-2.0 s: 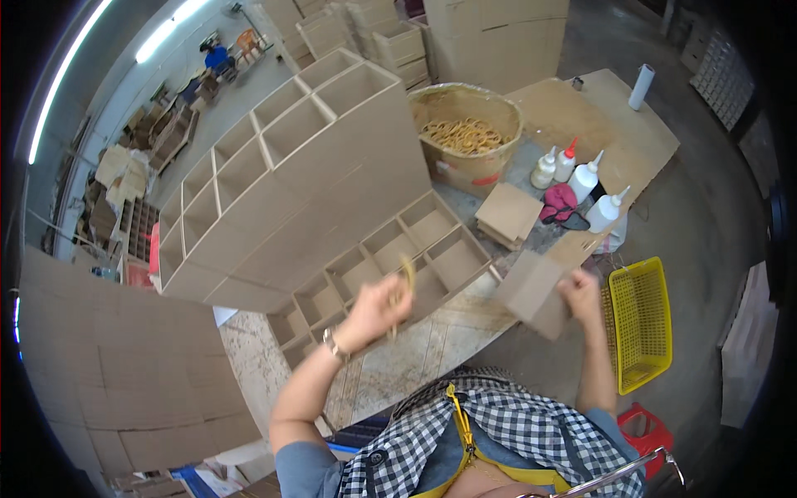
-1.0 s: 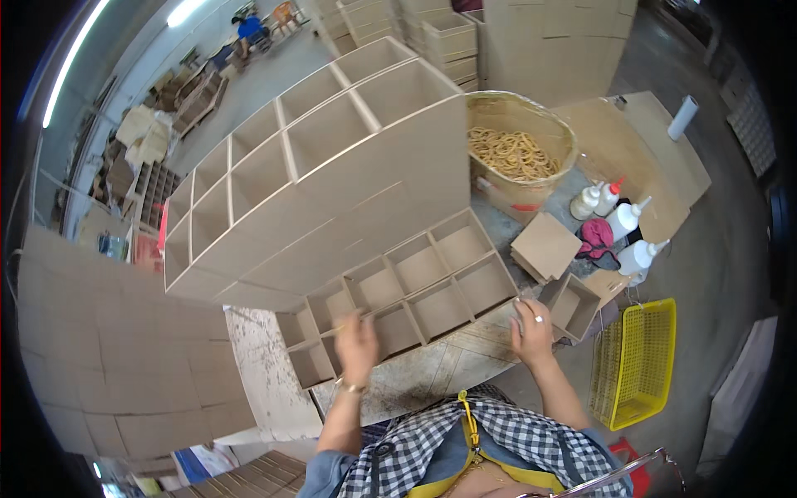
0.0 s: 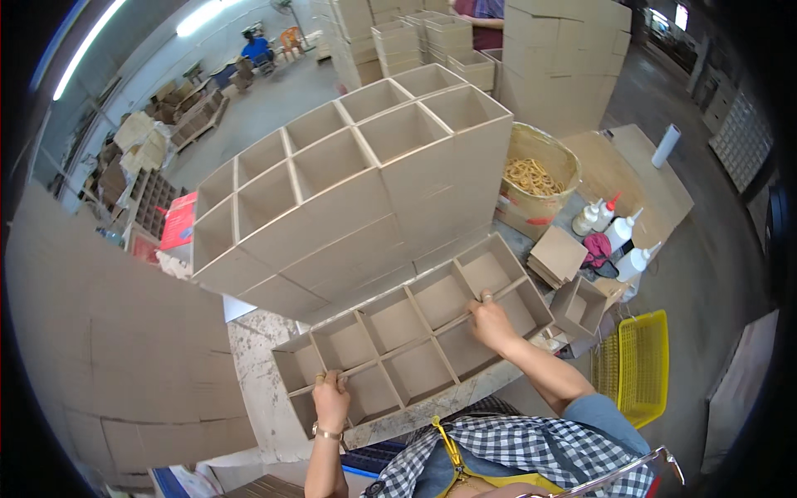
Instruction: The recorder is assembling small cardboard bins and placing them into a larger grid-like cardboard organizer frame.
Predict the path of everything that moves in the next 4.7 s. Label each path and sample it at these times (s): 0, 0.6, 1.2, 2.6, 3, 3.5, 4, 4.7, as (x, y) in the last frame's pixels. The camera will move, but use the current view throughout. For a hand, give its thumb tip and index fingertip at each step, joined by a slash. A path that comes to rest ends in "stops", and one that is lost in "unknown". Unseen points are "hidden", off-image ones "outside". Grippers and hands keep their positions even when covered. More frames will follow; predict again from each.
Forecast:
cardboard grid of ten bins: (411, 339) (273, 245) (302, 106) (311, 119) (315, 120) (315, 126) (317, 127) (307, 120)
left hand: (341, 379)/(339, 374) (144, 354)/(134, 343) (206, 155)/(199, 144) (222, 159)/(220, 155) (175, 125)/(167, 127) (166, 245)/(185, 224) (170, 243)/(186, 224) (357, 474)/(359, 471)
right hand: (478, 318)/(471, 308) (446, 133)/(433, 112) (403, 56)/(398, 38) (398, 76)/(407, 62) (393, 39)/(404, 18) (505, 67)/(478, 78) (497, 78)/(479, 85) (569, 321)/(579, 304)

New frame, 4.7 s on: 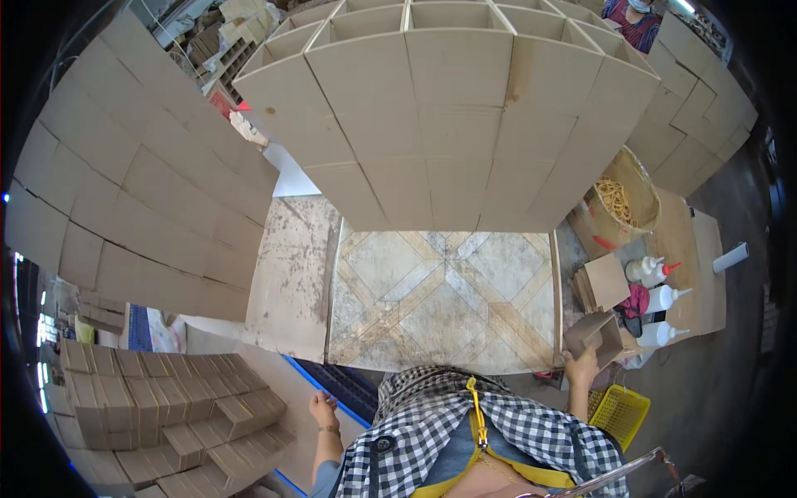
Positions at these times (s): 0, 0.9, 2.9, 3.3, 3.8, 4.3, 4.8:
small cardboard bin: (593, 339) (544, 243) stops
small cardboard bin: hidden hidden (308, 395) (339, 382) (375, 349) (475, 260) (498, 238)
bunch of yellow rubber bands: hidden hidden hidden hidden (351, 355) (326, 386) (312, 404)
left hand: (319, 389)/(323, 387) (306, 443)/(304, 440) (300, 392)/(291, 375) (305, 333)/(308, 332) (359, 366)/(358, 360) (331, 351)/(331, 358) (305, 391)/(304, 389)
right hand: (580, 351)/(597, 340) (544, 264)/(544, 260) (290, 371)/(307, 363) (325, 363)/(331, 341) (376, 323)/(396, 326) (482, 273)/(488, 268) (505, 262)/(504, 258)

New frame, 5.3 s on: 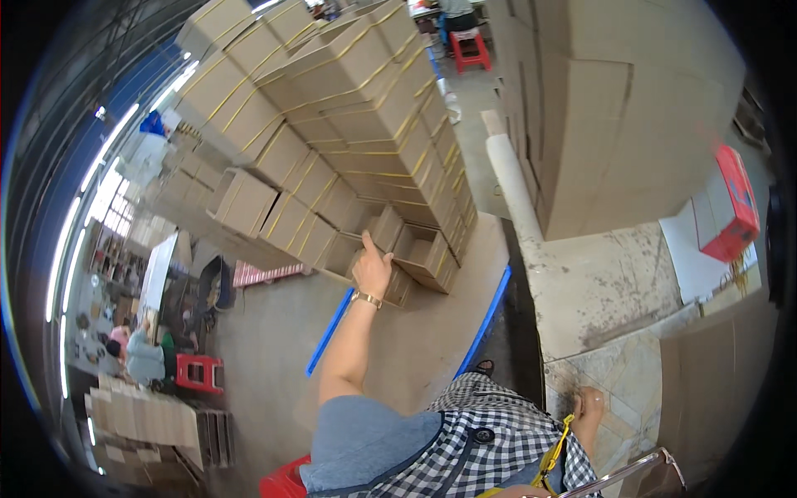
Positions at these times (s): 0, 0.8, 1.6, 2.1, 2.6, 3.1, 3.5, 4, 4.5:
small cardboard bin: (377, 228) (432, 271) (512, 382) (550, 377) (652, 406) (653, 441) stops
small cardboard bin: hidden hidden (434, 357) (434, 357) (434, 357) (434, 357) (434, 357) (473, 360) (549, 375)
bunch of yellow rubber bands: hidden hidden hidden (527, 393) (498, 394) hidden hidden hidden (495, 367)
left hand: (388, 255)/(366, 233) (430, 291)/(423, 285) (493, 347)/(490, 345) (522, 388)/(531, 380) (503, 387)/(496, 391) (435, 377)/(434, 371) (443, 383)/(435, 377) (462, 376)/(453, 376) (509, 372)/(517, 348)
right hand: (580, 399)/(584, 390) (502, 339)/(508, 310) (517, 355)/(514, 329) (563, 355)/(576, 366) (658, 409)/(658, 414) (636, 449)/(638, 452) (639, 453)/(652, 447) (514, 388)/(515, 373) (560, 326)/(565, 341)

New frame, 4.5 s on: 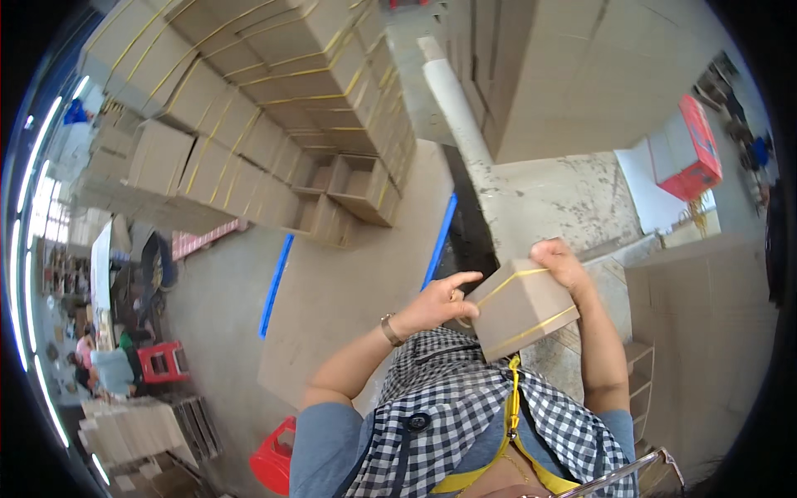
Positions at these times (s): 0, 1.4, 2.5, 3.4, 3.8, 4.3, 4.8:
small cardboard bin: (523, 308) (574, 346) (632, 332) stops
small cardboard bin: (364, 188) (364, 188) (364, 188) (364, 188) (376, 197) (488, 319) (504, 335)
bunch of yellow rubber bands: (461, 305) (534, 335) (431, 300) (361, 225) (374, 215) (447, 294) (474, 249)
left hand: (477, 308)/(481, 280) (536, 351)/(541, 345) (438, 274)/(426, 293) (350, 221)/(348, 194) (369, 212)/(366, 214) (466, 287)/(467, 292) (477, 242)/(472, 242)
right hand: (525, 253)/(532, 269) (582, 330)/(581, 337) (612, 340)/(615, 338) (563, 314)/(570, 302) (528, 285)/(529, 277) (497, 265)/(477, 260) (516, 300)/(518, 266)

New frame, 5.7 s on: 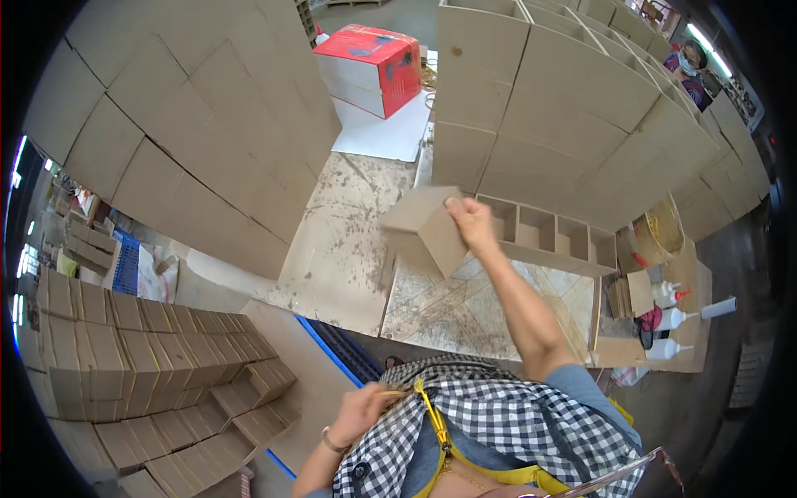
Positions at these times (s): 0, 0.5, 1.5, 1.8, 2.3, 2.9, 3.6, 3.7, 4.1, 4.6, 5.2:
small cardboard bin: (426, 230) (448, 216) stops
small cardboard bin: (237, 397) (237, 397) (237, 397) (238, 404) (264, 386) (415, 351) (471, 322) (475, 326) (475, 332) (577, 294) (588, 291)
bunch of yellow rubber bands: (391, 395) (355, 409) hidden hidden hidden (372, 367) (430, 356) (438, 354) (468, 346) (415, 336) (414, 353)
left hand: (388, 392)/(387, 395) (347, 392)/(355, 405) (249, 417)/(236, 418) (238, 408)/(236, 411) (257, 413)/(257, 417) (383, 350)/(385, 351) (454, 311)/(460, 308) (461, 318)/(469, 311) (460, 354)/(461, 356) (417, 310)/(417, 322) (414, 340)/(413, 338)
right hand: (446, 202)/(443, 207) (444, 238)/(443, 236) (415, 287)/(409, 275) (395, 334)/(392, 331) (321, 377)/(298, 365) (389, 324)/(400, 329) (485, 289)/(497, 301) (492, 286)/(506, 298) (497, 301)/(508, 311) (580, 316)/(580, 311) (590, 315)/(586, 311)

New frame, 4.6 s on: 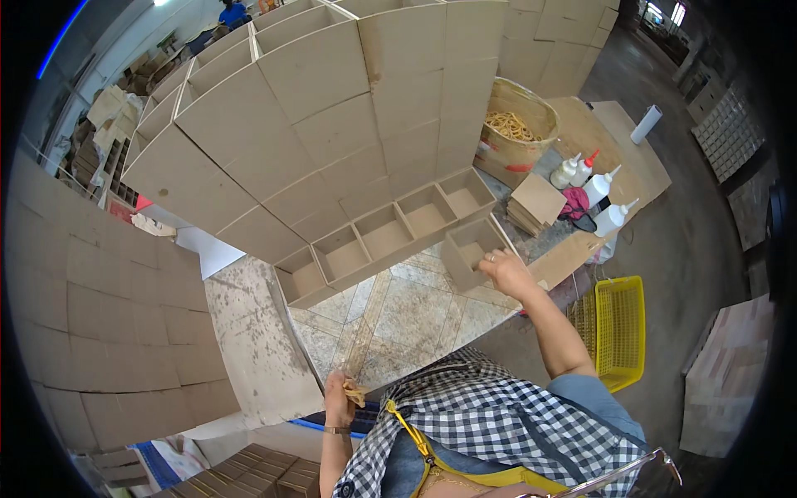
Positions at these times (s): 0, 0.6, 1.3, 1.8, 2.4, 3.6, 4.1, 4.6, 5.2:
small cardboard bin: (477, 253) (486, 240) hidden hidden hidden (483, 241) stops
small cardboard bin: outside outside outside outside outside outside (308, 468) (359, 434) (404, 347)
small cardboard bin: hidden hidden hidden hidden outside (278, 346) (262, 363) stops
bunch of yellow rubber bands: (354, 393) (370, 402) (335, 483) outside outside outside (313, 469) (318, 391) (391, 370)
left hand: (339, 372)/(347, 382) (362, 392)/(360, 391) (311, 482)/(324, 483) outside outside outside (317, 456)/(316, 462) (309, 367)/(308, 370) (403, 374)/(401, 369)
right hand: (490, 274)/(485, 271) (503, 262)/(496, 262) (405, 326)/(385, 315) (345, 398)/(338, 397) (309, 482)/(292, 476) (282, 334)/(287, 326) (295, 423)/(311, 416) (343, 402)/(316, 369) (407, 313)/(432, 315)

